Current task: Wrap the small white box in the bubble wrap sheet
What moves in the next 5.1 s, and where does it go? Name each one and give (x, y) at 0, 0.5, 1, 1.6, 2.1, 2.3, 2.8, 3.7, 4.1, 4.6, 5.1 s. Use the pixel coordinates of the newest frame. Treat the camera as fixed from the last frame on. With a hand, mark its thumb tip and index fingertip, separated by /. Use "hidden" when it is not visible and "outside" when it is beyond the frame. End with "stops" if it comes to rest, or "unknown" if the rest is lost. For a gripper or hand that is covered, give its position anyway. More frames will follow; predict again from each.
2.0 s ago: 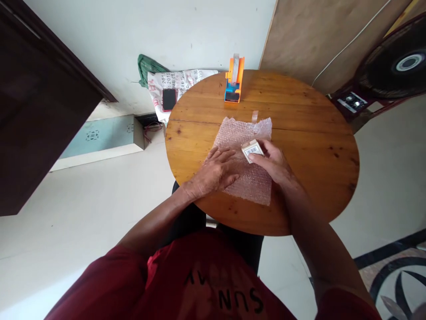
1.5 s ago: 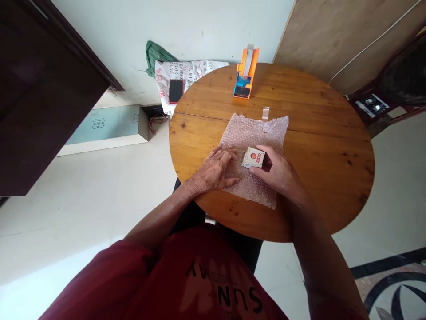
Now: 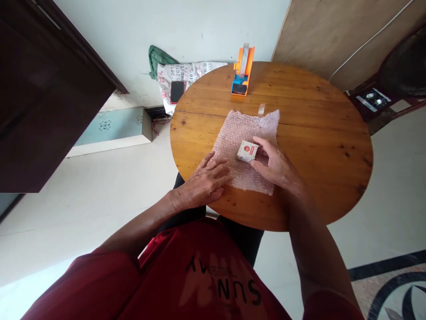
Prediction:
pink bubble wrap sheet: (245, 152) (246, 152) (251, 142) (250, 141) (249, 141) (246, 142) (245, 152) (245, 148) (247, 145) (246, 145) (244, 142)
left hand: (222, 186)/(232, 180) (232, 174)/(236, 176) (243, 144)/(244, 145) (241, 146)/(242, 149) (240, 151)/(241, 151) (242, 150)/(241, 152) (230, 183)/(232, 185) (236, 163)/(238, 165) (241, 149)/(242, 149) stops
right hand: (252, 163)/(250, 137) (252, 160)/(251, 139) (262, 154)/(262, 140) (261, 151)/(262, 155) (257, 154)/(260, 158) (256, 155)/(259, 160) (262, 149)/(256, 148) (259, 151)/(253, 141) (259, 154)/(260, 154) (256, 153)/(260, 156) (254, 157)/(246, 153)

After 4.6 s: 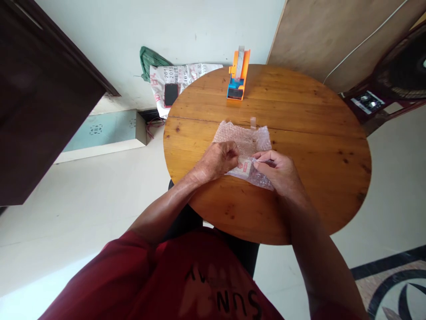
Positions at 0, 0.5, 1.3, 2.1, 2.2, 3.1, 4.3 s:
pink bubble wrap sheet: (244, 154) (241, 151) (233, 151) (240, 150) (239, 150) (252, 157) (252, 160)
left hand: (233, 160)/(236, 161) (235, 159)/(237, 160) (215, 160)/(208, 159) (232, 158)/(232, 159) (234, 158)/(233, 157) (243, 168)/(242, 169) (249, 178)/(247, 175)
right hand: (254, 163)/(258, 165) (252, 167)/(244, 163) (244, 166)/(239, 162) (244, 167)/(238, 163) (243, 167)/(238, 162) (263, 163)/(260, 163) (264, 172)/(274, 182)

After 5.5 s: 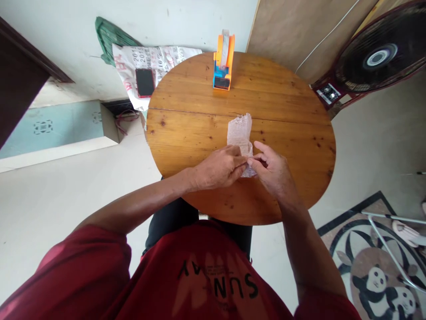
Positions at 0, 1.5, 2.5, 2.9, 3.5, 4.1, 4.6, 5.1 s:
left hand: (245, 168)/(247, 167) (246, 168)/(244, 155) (239, 166)/(242, 162) (243, 166)/(242, 166) (242, 165)/(244, 162) (242, 164)/(250, 159) (242, 166)/(246, 163) (244, 167)/(246, 162)
right hand: (249, 159)/(250, 142) (256, 172)/(263, 142) (261, 142)/(264, 150) (252, 137)/(258, 147) (248, 138)/(246, 151) (251, 141)/(250, 141) (239, 136)/(246, 136) (241, 131)/(247, 134)

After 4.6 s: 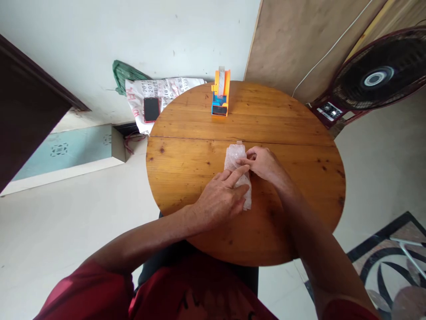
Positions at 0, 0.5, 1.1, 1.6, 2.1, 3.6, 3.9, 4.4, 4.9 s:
pink bubble wrap sheet: (238, 172) (239, 173) (241, 172) (245, 180) (245, 198) (238, 203) (238, 202) (239, 185) (237, 178)
left hand: (240, 196)/(244, 191) (242, 196)/(245, 191) (241, 196)/(247, 188) (237, 196)/(240, 185) (235, 195)/(237, 182) (227, 208)/(242, 199) (234, 204)/(241, 198) (243, 189)/(242, 183) (244, 174)/(245, 170)
right hand: (237, 161)/(244, 160) (238, 157)/(245, 159) (239, 160)/(240, 159) (245, 178)/(248, 181) (251, 196)/(239, 195) (249, 213)/(236, 202) (250, 210)/(238, 198) (239, 198)/(241, 168) (236, 185)/(244, 157)

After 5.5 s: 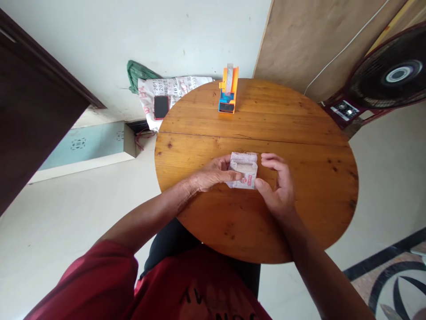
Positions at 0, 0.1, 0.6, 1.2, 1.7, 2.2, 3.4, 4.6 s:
small white box: (244, 173) (243, 173) (245, 175) (247, 177) (249, 180) (248, 181) (242, 167) (243, 169)
pink bubble wrap sheet: (243, 170) (242, 169) (245, 173) (246, 175) (249, 177) (247, 179) (240, 168) (240, 170)
left hand: (246, 179)/(252, 163) (246, 178)/(252, 162) (248, 185)/(253, 166) (249, 187)/(253, 171) (255, 190)/(254, 172) (255, 186)/(254, 172) (241, 161)/(244, 156) (235, 159)/(241, 158)
right hand: (256, 178)/(260, 163) (257, 179)/(256, 170) (247, 177)/(244, 167) (259, 171)/(265, 154) (264, 165)/(261, 167) (259, 172)/(255, 176) (246, 188)/(242, 177) (241, 177)/(247, 161)

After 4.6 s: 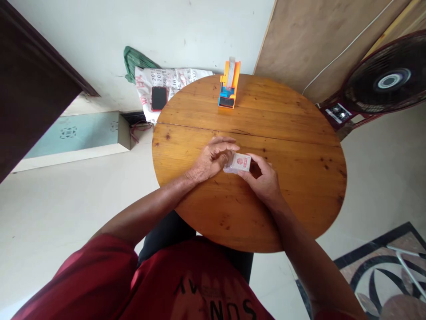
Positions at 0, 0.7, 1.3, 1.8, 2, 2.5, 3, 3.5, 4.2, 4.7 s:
left hand: (234, 152)/(240, 151) (240, 169)/(247, 157) (236, 164)/(245, 156) (238, 166)/(244, 154) (227, 149)/(230, 139) (229, 158)/(234, 143) (237, 172)/(240, 151) (233, 171)/(240, 157) (233, 172)/(241, 152) (227, 154)/(233, 154)

